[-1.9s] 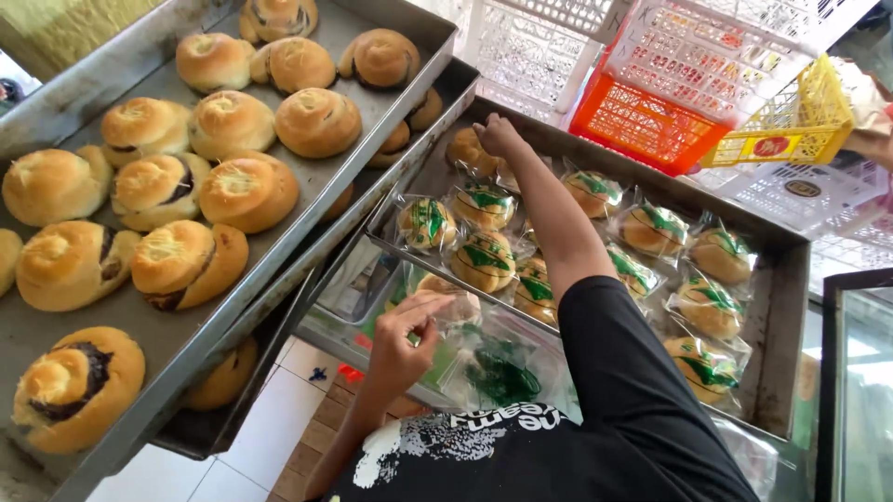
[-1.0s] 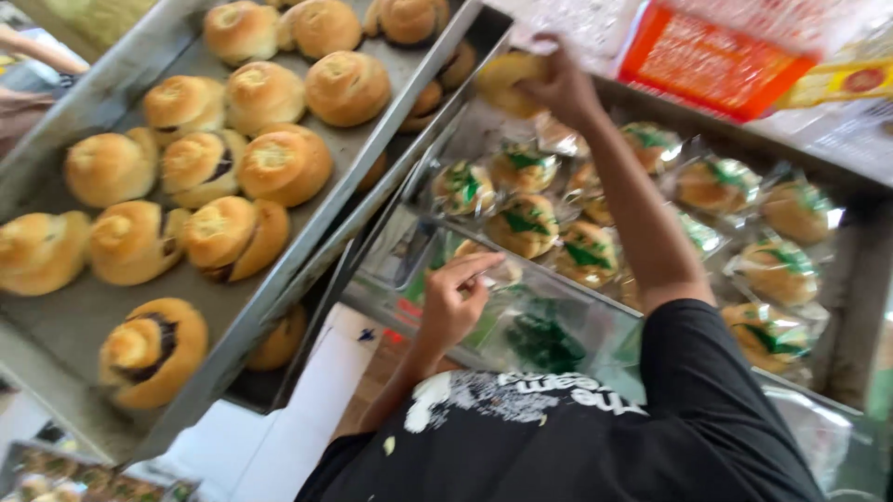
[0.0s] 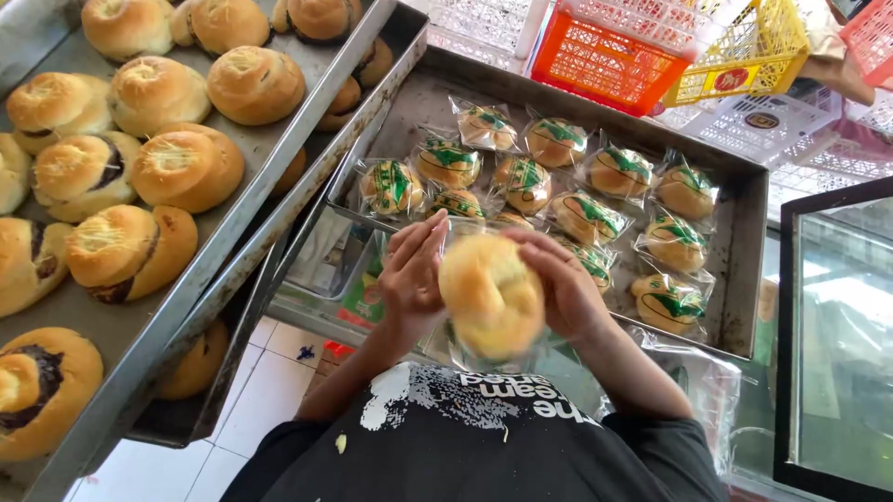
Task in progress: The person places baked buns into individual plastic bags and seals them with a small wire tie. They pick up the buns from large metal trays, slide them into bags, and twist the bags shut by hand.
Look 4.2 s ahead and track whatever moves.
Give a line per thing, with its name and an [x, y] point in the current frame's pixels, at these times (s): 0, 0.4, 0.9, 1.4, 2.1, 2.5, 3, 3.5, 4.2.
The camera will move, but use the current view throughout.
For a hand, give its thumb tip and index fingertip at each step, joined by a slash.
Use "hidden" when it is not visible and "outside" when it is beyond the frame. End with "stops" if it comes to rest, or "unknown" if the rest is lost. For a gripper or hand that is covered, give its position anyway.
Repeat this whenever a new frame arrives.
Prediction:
plain golden bun: [490, 294] [488, 253] [487, 256] [491, 244] [497, 244] [502, 238] [495, 241] [496, 250] [482, 245]
clear plastic bag with green print: [472, 251] [480, 269] [480, 269] [485, 257] [491, 262] [495, 259] [493, 257] [494, 261] [484, 257]
left hand: [442, 254]/[442, 219] [468, 257]/[442, 212] [473, 263]/[451, 215] [447, 249]/[455, 216] [451, 256]/[464, 224] [461, 255]/[471, 218] [451, 252]/[462, 220] [453, 257]/[470, 220] [451, 244]/[477, 212]
right hand: [523, 254]/[500, 240] [535, 265]/[514, 215] [518, 280]/[510, 216] [521, 261]/[517, 214] [486, 269]/[525, 214] [484, 256]/[531, 216] [494, 271]/[517, 225] [489, 287]/[498, 246] [492, 265]/[505, 241]

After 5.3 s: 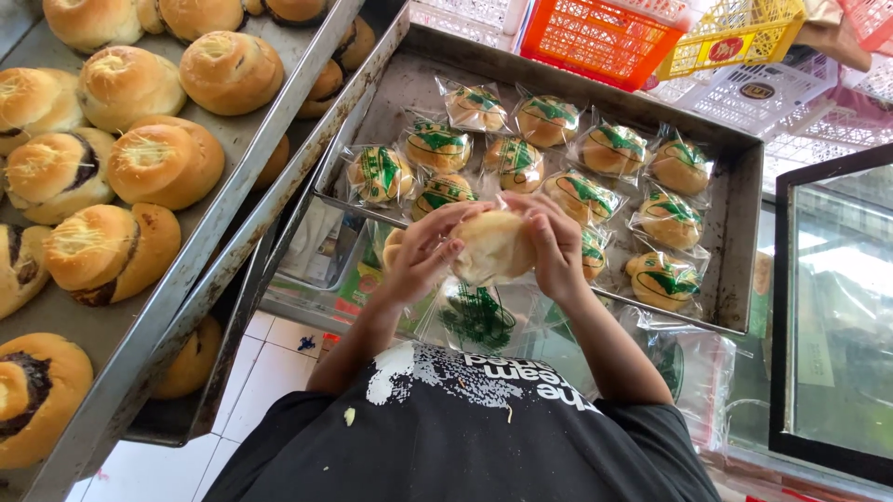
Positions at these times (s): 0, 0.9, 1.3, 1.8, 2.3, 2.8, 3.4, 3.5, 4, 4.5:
plain golden bun: [493, 247] [505, 250] [512, 260] [518, 266] [510, 280] [479, 267] [491, 283] [493, 283] [498, 258] [475, 279]
clear plastic bag with green print: [493, 240] [504, 236] [514, 244] [518, 262] [513, 265] [483, 255] [493, 267] [495, 267] [497, 254] [476, 274]
left hand: [460, 242]/[475, 205] [465, 212]/[493, 201] [485, 211]/[504, 193] [510, 245]/[520, 209] [489, 241]/[511, 218] [428, 211]/[449, 199] [437, 221]/[457, 207] [440, 226]/[460, 211] [430, 219]/[448, 209] [424, 211]/[415, 226]
right hand: [541, 213]/[514, 199] [565, 196]/[541, 200] [561, 197]/[575, 186] [535, 208]/[537, 206] [592, 188]/[578, 196] [775, 169]/[756, 189] [550, 268]/[539, 222] [541, 262]/[532, 221] [571, 232]/[564, 222] [558, 260]/[541, 265]

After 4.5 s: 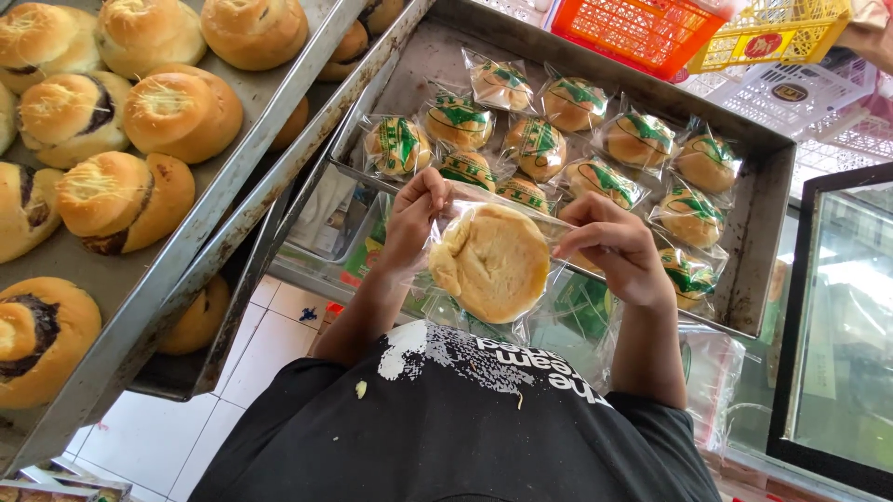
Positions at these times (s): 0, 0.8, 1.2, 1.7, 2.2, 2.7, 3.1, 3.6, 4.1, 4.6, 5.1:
plain golden bun: [491, 262] [449, 50] [426, 68] stops
clear plastic bag with green print: [493, 258] [455, 49] [426, 66] stops
dark metal tray of buns: [193, 329] [193, 329] [193, 329] [193, 329] [193, 329] [186, 301] [182, 303] [177, 307] stops
left hand: [444, 190]/[435, 204] [429, 48]/[440, 36] [434, 109]/[460, 104] [350, 176]/[355, 154] [152, 329]/[149, 351] [117, 370]/[89, 375] [133, 363]/[71, 360] [149, 359]/[81, 353] [137, 352]/[71, 361] [154, 341]/[93, 344] [146, 360]/[105, 349]
right hand: [580, 249]/[563, 252] [539, 271]/[529, 248] [506, 325]/[482, 294] [473, 284]/[435, 238] [301, 195]/[295, 187] [291, 183]/[304, 145] [291, 185]/[304, 149] [294, 182]/[311, 144] [303, 141]/[305, 138] [306, 142]/[304, 113] [303, 146]/[296, 114]

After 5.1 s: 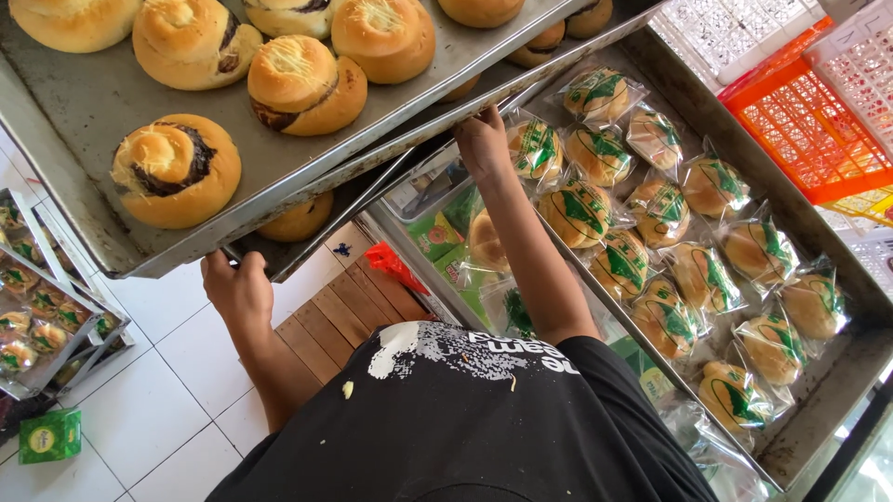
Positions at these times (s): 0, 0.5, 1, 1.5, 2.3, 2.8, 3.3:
rusty metal tray of buns: [481, 91] [481, 91] [481, 91] [481, 91] [481, 91] [488, 79] [471, 68]
dark metal tray of buns: [300, 220] [300, 217] [305, 218] [311, 223] [322, 220] [321, 223] [323, 208]
left hand: [253, 258]/[220, 230] [254, 258]/[215, 225] [258, 259]/[212, 222] [272, 267]/[243, 232] [235, 260]/[205, 254] [228, 245]/[218, 232] [229, 236]/[226, 225]
right hand: [460, 122]/[469, 89] [465, 108]/[467, 86] [469, 102]/[469, 86] [466, 95]/[466, 86] [436, 148]/[439, 156] [428, 152]/[433, 125] [429, 123]/[419, 123]

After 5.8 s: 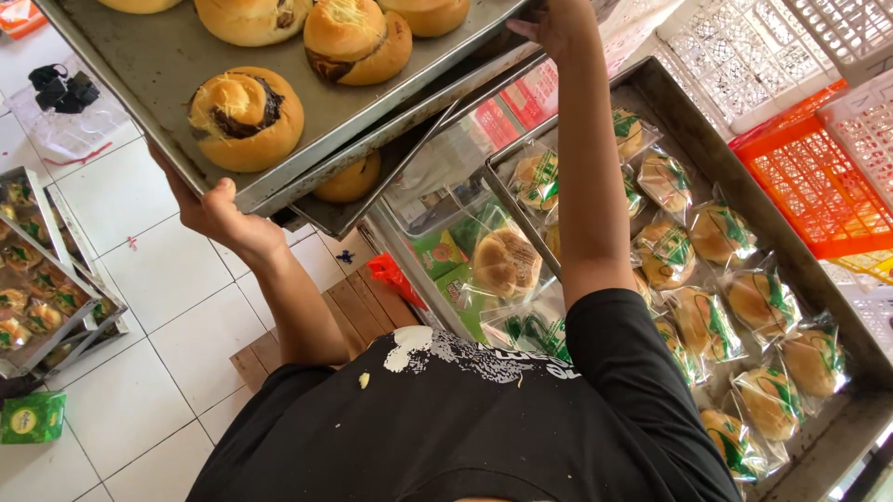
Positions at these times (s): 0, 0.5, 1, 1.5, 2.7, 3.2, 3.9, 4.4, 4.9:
metal tray of chocolate and cheese buns: [300, 63] [299, 66] [326, 78] [693, 151] [789, 281] [774, 270] [793, 277] stops
clear plastic bag with green print: [541, 330] [541, 330] [541, 330] [541, 330] [541, 330] [541, 330] [541, 330] [638, 313] [692, 333]
left hand: [221, 186]/[155, 125] [231, 183]/[168, 120] [221, 228]/[171, 142] [400, 153]/[433, 80] unknown

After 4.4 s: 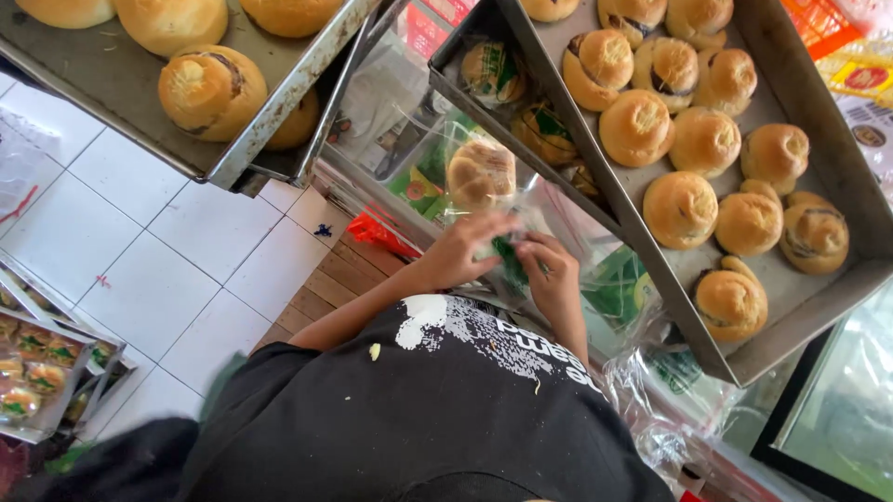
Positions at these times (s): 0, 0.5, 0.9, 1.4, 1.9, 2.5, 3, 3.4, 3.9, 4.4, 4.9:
clear plastic bag with green print: [519, 248] [549, 257] [585, 258] [519, 249] [543, 263] [554, 224] [480, 77] [587, 145] [618, 192] [617, 187] [609, 185]
swirled bun with chocolate filling: [731, 301] [731, 301] [731, 301] [731, 301] [731, 301] [731, 301] [731, 301] [745, 314] [672, 350] [682, 300] [684, 254]
left hand: [500, 266]/[522, 227] [513, 271]/[528, 238] [524, 265]/[540, 246] [530, 233]/[535, 208] [557, 255]/[566, 245] [552, 221]/[571, 213] [554, 195]/[576, 190] [591, 197]/[627, 180] [611, 241]/[662, 231] [618, 248]/[674, 229] [599, 245]/[669, 215]
right hand: [523, 249]/[521, 241] [609, 273]/[572, 267] [649, 268]/[620, 237] [653, 289]/[663, 264] [598, 273]/[609, 265] [671, 314]/[699, 296] [778, 296]/[803, 294] [737, 307]/[748, 299] [682, 328]/[652, 283] [695, 300]/[671, 240] [667, 288]/[687, 233]

